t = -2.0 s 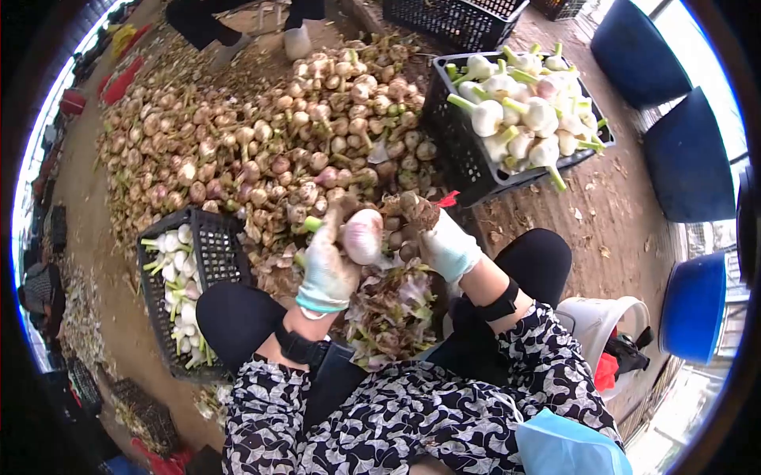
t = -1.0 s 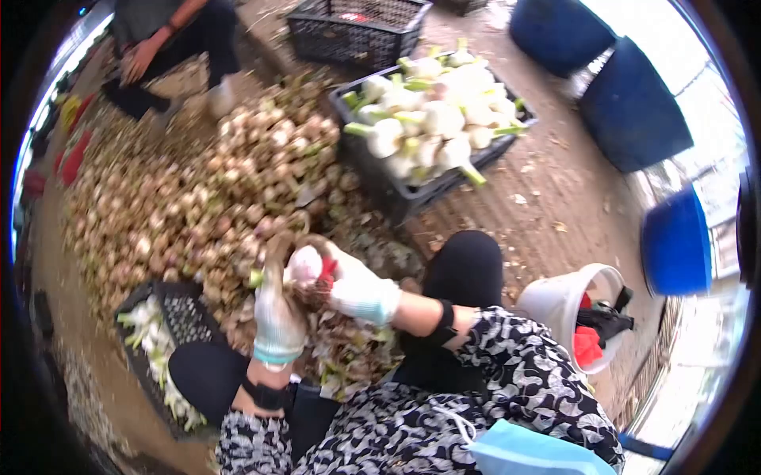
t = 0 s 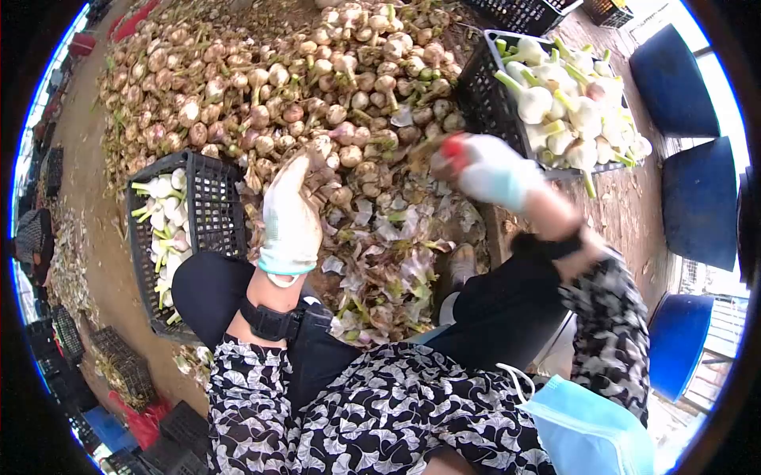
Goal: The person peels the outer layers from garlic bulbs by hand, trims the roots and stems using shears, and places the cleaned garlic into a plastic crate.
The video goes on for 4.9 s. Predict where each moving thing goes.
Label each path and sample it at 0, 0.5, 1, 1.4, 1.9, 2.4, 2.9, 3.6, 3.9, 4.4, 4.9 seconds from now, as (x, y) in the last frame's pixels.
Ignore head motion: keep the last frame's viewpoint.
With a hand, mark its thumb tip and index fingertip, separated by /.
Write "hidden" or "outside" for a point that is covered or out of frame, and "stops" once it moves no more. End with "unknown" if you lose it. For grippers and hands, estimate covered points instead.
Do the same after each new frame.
red-handled cutting tool: (453, 150) (420, 127) (459, 185) (434, 187) (410, 202) (447, 176) (393, 233) (393, 220) (434, 182) (394, 225) (373, 228)
garlic bulb with green stem: hidden (365, 156) (349, 194) (366, 196) (351, 200) (342, 212) (338, 222) (342, 220) (341, 215) (346, 221) (330, 219)
left hand: (296, 160)/(313, 150) (282, 185)/(300, 176) (372, 226)/(332, 161) (394, 231)/(355, 160) (321, 187)/(343, 165) (304, 207)/(344, 174) (347, 244)/(345, 190) (350, 241)/(330, 187) (352, 235)/(323, 175) (357, 240)/(331, 181) (320, 205)/(327, 177)
right hand: (465, 173)/(456, 160) (404, 155)/(397, 156) (397, 189)/(390, 175) (385, 192)/(383, 164) (391, 199)/(382, 189) (430, 184)/(405, 179) (410, 237)/(399, 228) (375, 217)/(387, 206) (395, 199)/(382, 195) (382, 218)/(386, 208) (364, 221)/(360, 212)

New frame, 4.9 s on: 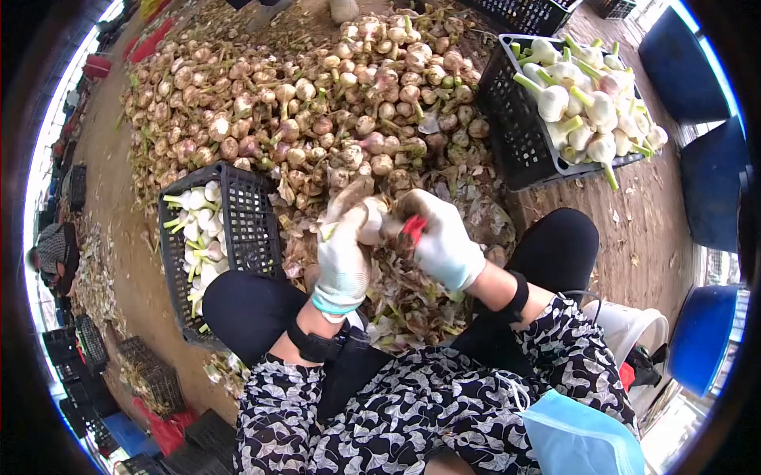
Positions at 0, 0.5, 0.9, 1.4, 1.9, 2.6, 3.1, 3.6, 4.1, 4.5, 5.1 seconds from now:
red-handled cutting tool: (413, 228) (449, 179) (401, 227) (401, 251) (413, 207) (444, 209) (432, 216) (420, 207) (425, 215) (442, 200) (445, 205)
garlic bulb with green stem: (371, 221) (376, 215) (359, 221) (186, 250) hidden hidden hidden hidden hidden hidden hidden
left hand: (361, 207)/(365, 181) (353, 198)/(376, 196) (333, 205)/(340, 185) (198, 234)/(162, 227) (296, 223)/(288, 205) (386, 246)/(345, 197) (396, 261)/(365, 215) (387, 245)/(367, 209) (374, 220)/(376, 208) (368, 229)/(360, 202) (372, 249)/(359, 207)
right hand: (403, 222)/(399, 213) (419, 182)/(418, 178) (370, 229)/(381, 206) (416, 256)/(421, 253) (416, 218)/(428, 208) (389, 224)/(390, 210) (388, 230)/(392, 223) (401, 226)/(396, 218) (406, 229)/(400, 216) (416, 217)/(392, 215) (406, 230)/(400, 215)

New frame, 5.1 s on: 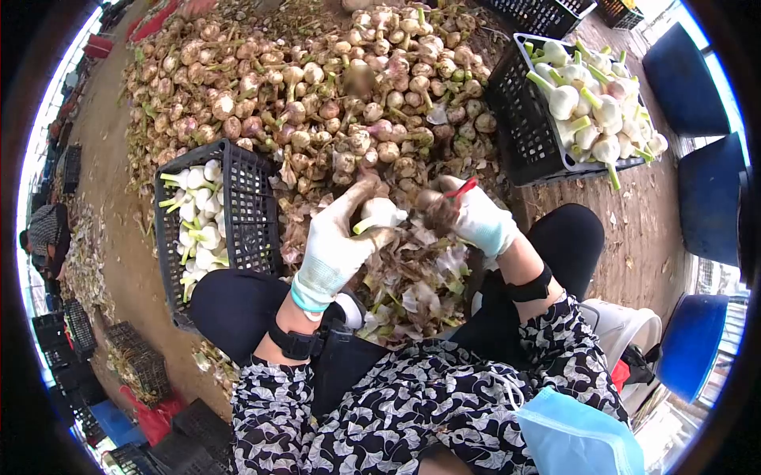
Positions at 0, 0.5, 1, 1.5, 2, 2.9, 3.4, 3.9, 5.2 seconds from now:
red-handled cutting tool: (461, 190) (442, 207) (434, 203) (355, 262) (444, 171) (454, 180) (426, 193) (460, 166) (438, 202)
small garlic bulb: (379, 214) (389, 212) (357, 207) (331, 207) hidden hidden hidden hidden hidden
small garlic bulb: hidden hidden hidden hidden hidden (393, 189) (385, 196) (388, 195) (360, 209)
left hand: (389, 229)/(376, 186) (394, 232)/(387, 187) (334, 193)/(346, 169) (304, 187)/(325, 175) (303, 179)/(285, 162) (403, 208)/(383, 168) (359, 182)/(389, 186) (370, 183)/(381, 171) (321, 177)/(339, 177)
right hand: (421, 212)/(415, 198) (411, 214)/(424, 208) (419, 210)/(417, 206) (357, 256)/(346, 244) (445, 181)/(445, 173) (408, 174)/(408, 163) (425, 194)/(411, 178) (428, 187)/(416, 178) (411, 218)/(414, 167)

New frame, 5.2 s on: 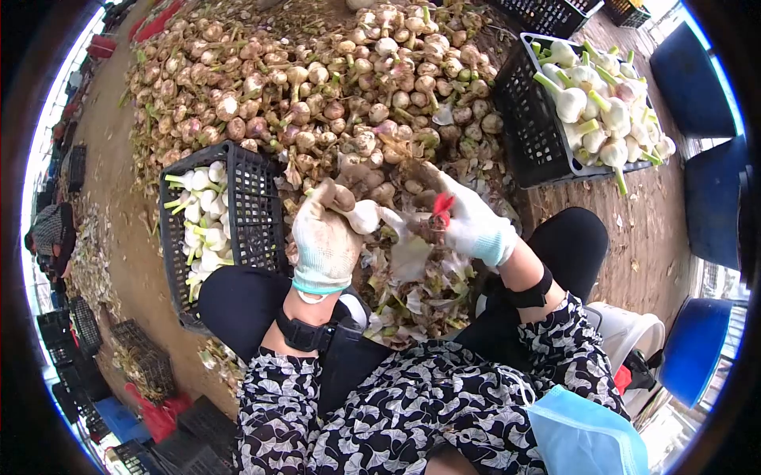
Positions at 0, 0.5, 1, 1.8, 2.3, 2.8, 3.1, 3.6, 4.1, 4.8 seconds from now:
red-handled cutting tool: (442, 208) (388, 245) (422, 218) (485, 166) (461, 182) (429, 203) (454, 179) (448, 172) (422, 244) (491, 205)
small garlic bulb: (364, 216) (314, 231) hidden hidden hidden hidden hidden hidden hidden hidden
large garlic bulb: hidden hidden hidden (327, 189) (383, 197) (364, 199) (363, 194) (378, 187) (372, 213) (399, 219)
left hand: (324, 183)/(342, 184) (268, 194)/(283, 201) (281, 213)/(251, 190) (318, 201)/(337, 178) (401, 227)/(372, 179) (332, 186)/(365, 171) (339, 185)/(366, 172) (378, 199)/(360, 159) (340, 185)/(378, 192) (380, 233)/(398, 193)
right hand: (415, 224)/(418, 172) (400, 249)/(392, 246) (366, 199)/(376, 183) (446, 184)/(434, 171) (411, 184)/(406, 166) (415, 210)/(403, 191) (407, 201)/(387, 208) (419, 201)/(397, 191) (412, 245)/(403, 235) (447, 238)/(428, 225)

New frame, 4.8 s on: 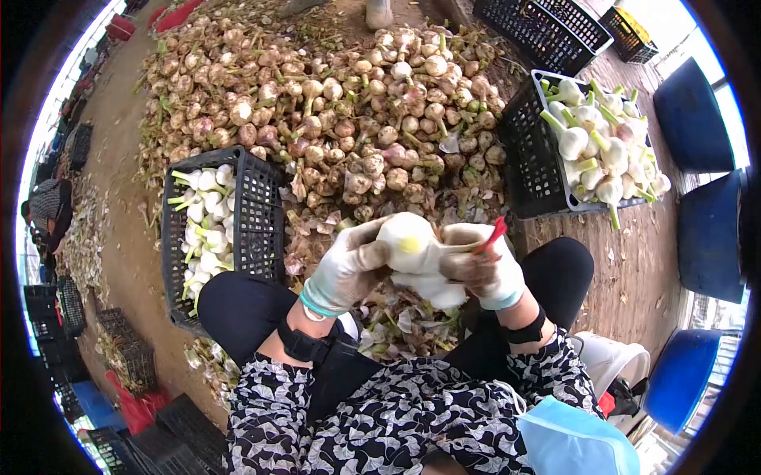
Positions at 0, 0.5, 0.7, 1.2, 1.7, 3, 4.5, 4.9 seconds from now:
red-handled cutting tool: (492, 235) (526, 186) (426, 260) (458, 214) (470, 205) (382, 167) (575, 172) (521, 176)
large garlic bulb: (407, 242) (392, 240) (380, 229) (391, 235) (400, 235) (208, 245) hidden hidden
purplish garlic bulb: hidden hidden hidden hidden hidden hidden (531, 168) (465, 188)
left hand: (390, 254)/(407, 217) (393, 252)/(403, 212) (389, 251)/(381, 198) (395, 253)/(389, 209) (400, 247)/(401, 203) (171, 235)/(197, 212) (508, 124)/(515, 144) (464, 189)/(464, 172)
right hand: (450, 263)/(432, 250) (494, 177)/(467, 179) (441, 251)/(423, 243) (422, 216)/(423, 220) (435, 230)/(430, 214) (392, 166)/(389, 152) (551, 159)/(535, 143) (483, 170)/(471, 152)

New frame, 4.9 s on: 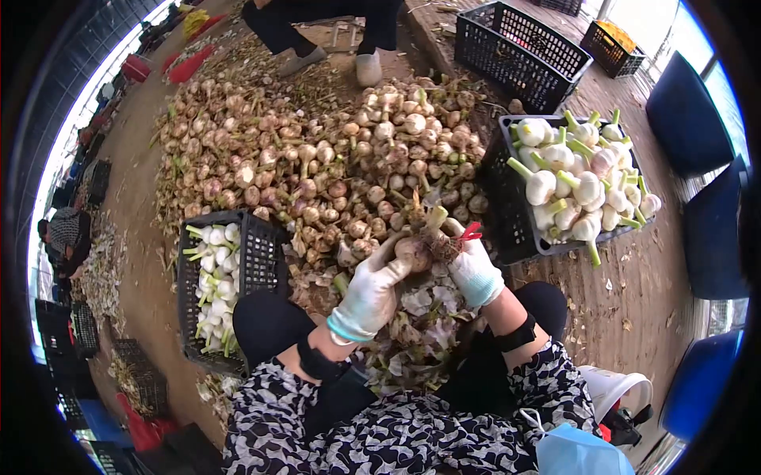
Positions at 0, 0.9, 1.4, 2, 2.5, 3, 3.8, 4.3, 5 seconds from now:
red-handled cutting tool: (470, 234) (404, 259) (388, 269) (388, 298) (396, 262) (405, 261) (405, 256) (286, 148) (396, 263)
purplish garlic bulb: (414, 252) (347, 279) (345, 280) (315, 259) (349, 270) (357, 280) (349, 264) (269, 247) (333, 266)
left hand: (407, 254)/(415, 236) (359, 298)/(332, 258) (354, 302)/(332, 257) (289, 261)/(311, 239) (350, 284)/(342, 246) (352, 284)/(356, 260) (342, 277)/(337, 249) (263, 247)/(273, 231) (334, 278)/(327, 249)
right hand: (430, 234)/(423, 217) (362, 271)/(361, 259) (376, 280)/(370, 270) (389, 305)/(382, 302) (379, 267)/(374, 253) (368, 264)/(371, 259) (388, 273)/(374, 246) (295, 160)/(289, 144) (361, 270)/(365, 244)

